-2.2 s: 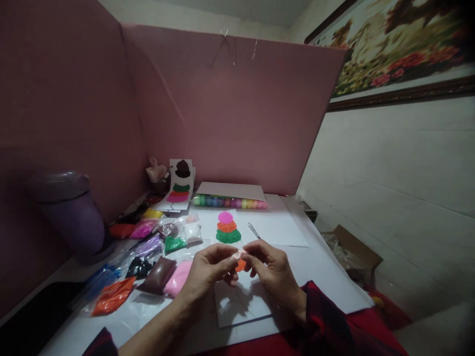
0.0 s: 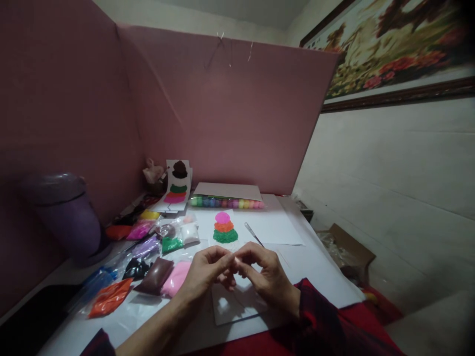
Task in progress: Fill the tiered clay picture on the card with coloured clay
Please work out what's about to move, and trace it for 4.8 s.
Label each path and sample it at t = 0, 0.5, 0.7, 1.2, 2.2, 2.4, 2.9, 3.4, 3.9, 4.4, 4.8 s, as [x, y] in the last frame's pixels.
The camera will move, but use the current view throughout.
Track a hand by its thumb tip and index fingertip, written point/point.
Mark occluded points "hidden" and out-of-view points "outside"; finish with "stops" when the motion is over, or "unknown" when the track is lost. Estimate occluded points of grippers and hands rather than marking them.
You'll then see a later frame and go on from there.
left hand: [237, 255]/[235, 263] [227, 249]/[222, 249] [229, 249]/[226, 250] [238, 258]/[236, 264] [233, 251]/[229, 250] [233, 253]/[229, 247] [238, 258]/[235, 252] [238, 261]/[239, 259] [239, 257]/[237, 259] stops
right hand: [237, 263]/[236, 267] [240, 255]/[243, 257] [238, 255]/[240, 254] [234, 265]/[236, 265] [240, 252]/[240, 254] [242, 250]/[242, 253] [238, 260]/[235, 250] [237, 259]/[237, 251] [238, 265]/[236, 258] stops

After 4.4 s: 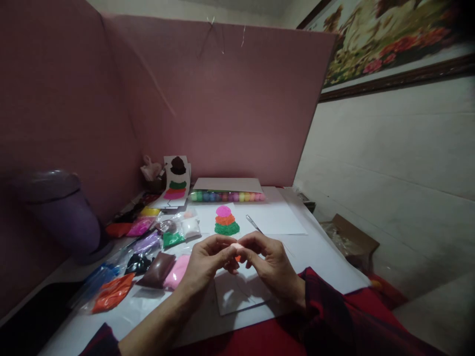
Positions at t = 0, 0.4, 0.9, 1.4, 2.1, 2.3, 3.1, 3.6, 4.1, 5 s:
left hand: [238, 245]/[238, 243] [237, 244]/[236, 245] [230, 238]/[227, 238] [239, 246]/[240, 248] [238, 246]/[236, 250] [238, 245]/[238, 249] [239, 245]/[239, 244] [238, 245]/[237, 251] [240, 247]/[239, 252] [240, 247]/[241, 249]
right hand: [240, 247]/[237, 249] [238, 250]/[237, 250] [242, 240]/[245, 241] [236, 254]/[235, 244] [238, 255]/[235, 253] [237, 256]/[237, 254] [236, 256]/[232, 246] [237, 255]/[235, 255] [236, 253]/[240, 254] [237, 250]/[235, 247]

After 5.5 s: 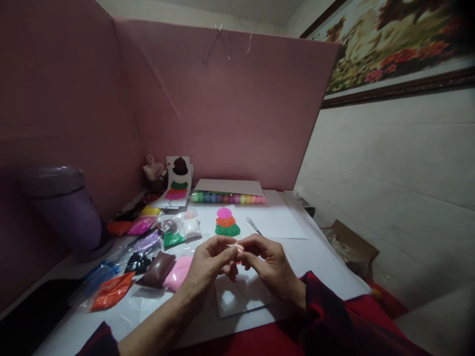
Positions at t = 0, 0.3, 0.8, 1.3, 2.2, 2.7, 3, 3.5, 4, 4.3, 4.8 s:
left hand: [238, 246]/[238, 246] [240, 248]/[238, 250] [236, 243]/[239, 247] [239, 246]/[238, 249] [239, 247]/[239, 249] [237, 245]/[239, 250] [238, 247]/[239, 253] [228, 238]/[225, 239] [243, 251]/[241, 252] [242, 248]/[244, 251] [238, 246]/[237, 251]
right hand: [239, 254]/[237, 251] [239, 255]/[237, 247] [240, 252]/[238, 250] [239, 255]/[238, 252] [240, 255]/[238, 253] [240, 254]/[238, 250] [240, 255]/[238, 254] [244, 243]/[245, 244] [237, 260]/[239, 254] [240, 256]/[241, 250] [239, 254]/[242, 257]

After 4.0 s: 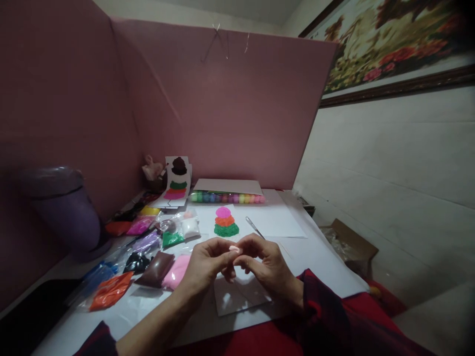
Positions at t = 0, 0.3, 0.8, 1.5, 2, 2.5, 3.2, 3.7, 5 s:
left hand: [241, 250]/[239, 251] [239, 247]/[242, 250] [236, 245]/[235, 250] [240, 248]/[242, 248] [236, 245]/[238, 252] [231, 239]/[231, 241] [239, 248]/[236, 253] [231, 239]/[230, 238] [237, 246]/[236, 253]
right hand: [235, 259]/[237, 253] [237, 255]/[238, 249] [237, 253]/[240, 255] [237, 255]/[234, 248] [237, 254]/[235, 256] [239, 246]/[242, 245] [236, 258]/[235, 255] [242, 240]/[245, 244] [236, 254]/[237, 256]

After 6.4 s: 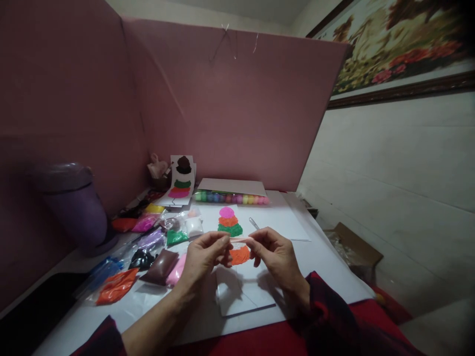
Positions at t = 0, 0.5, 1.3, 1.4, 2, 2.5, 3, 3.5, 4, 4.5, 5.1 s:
small piece of pale pink clay: [238, 240] [242, 247] [239, 239] [241, 238] [241, 247] [246, 241] [244, 242] [237, 246] [238, 243] [234, 239] [245, 249]
left hand: [233, 237]/[231, 238] [243, 246]/[244, 252] [231, 236]/[229, 237] [234, 239]/[232, 239] [241, 244]/[244, 247] [233, 234]/[240, 239] [223, 230]/[247, 241] [242, 245]/[245, 252] [239, 246]/[243, 239] [236, 246]/[241, 234] [243, 257]/[252, 248]
right hand: [247, 241]/[249, 243] [242, 253]/[240, 252] [244, 243]/[247, 240] [243, 246]/[245, 239] [242, 253]/[241, 251] [248, 245]/[247, 243] [249, 247]/[244, 242] [245, 254]/[235, 242] [255, 234]/[240, 241] [255, 235]/[242, 240] [244, 245]/[236, 245]

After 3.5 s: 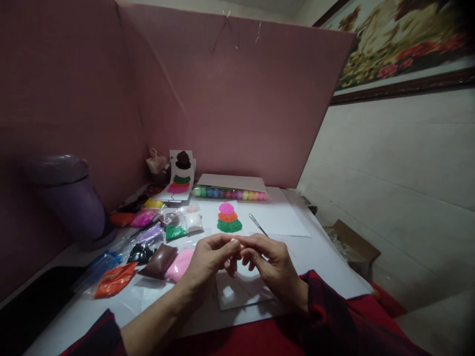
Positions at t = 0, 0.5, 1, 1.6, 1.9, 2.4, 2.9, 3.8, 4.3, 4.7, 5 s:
small piece of pale pink clay: [236, 241] [237, 238] [233, 234] [244, 244] [230, 233] [233, 234] [241, 241] [241, 245] [242, 240] [238, 246] [239, 245]
left hand: [241, 240]/[244, 247] [238, 242]/[242, 235] [235, 241]/[240, 229] [241, 252]/[251, 243] [231, 233]/[228, 225] [233, 240]/[236, 232] [240, 239]/[240, 239] [244, 245]/[242, 249] [242, 243]/[241, 237] [240, 242]/[239, 241] [242, 242]/[241, 247]
right hand: [244, 250]/[234, 238] [255, 230]/[238, 236] [254, 230]/[241, 235] [243, 240]/[235, 240] [245, 237]/[236, 238] [242, 243]/[242, 251] [242, 247]/[239, 245] [242, 250]/[238, 248] [248, 232]/[245, 235] [241, 249]/[234, 243] [241, 248]/[236, 246]

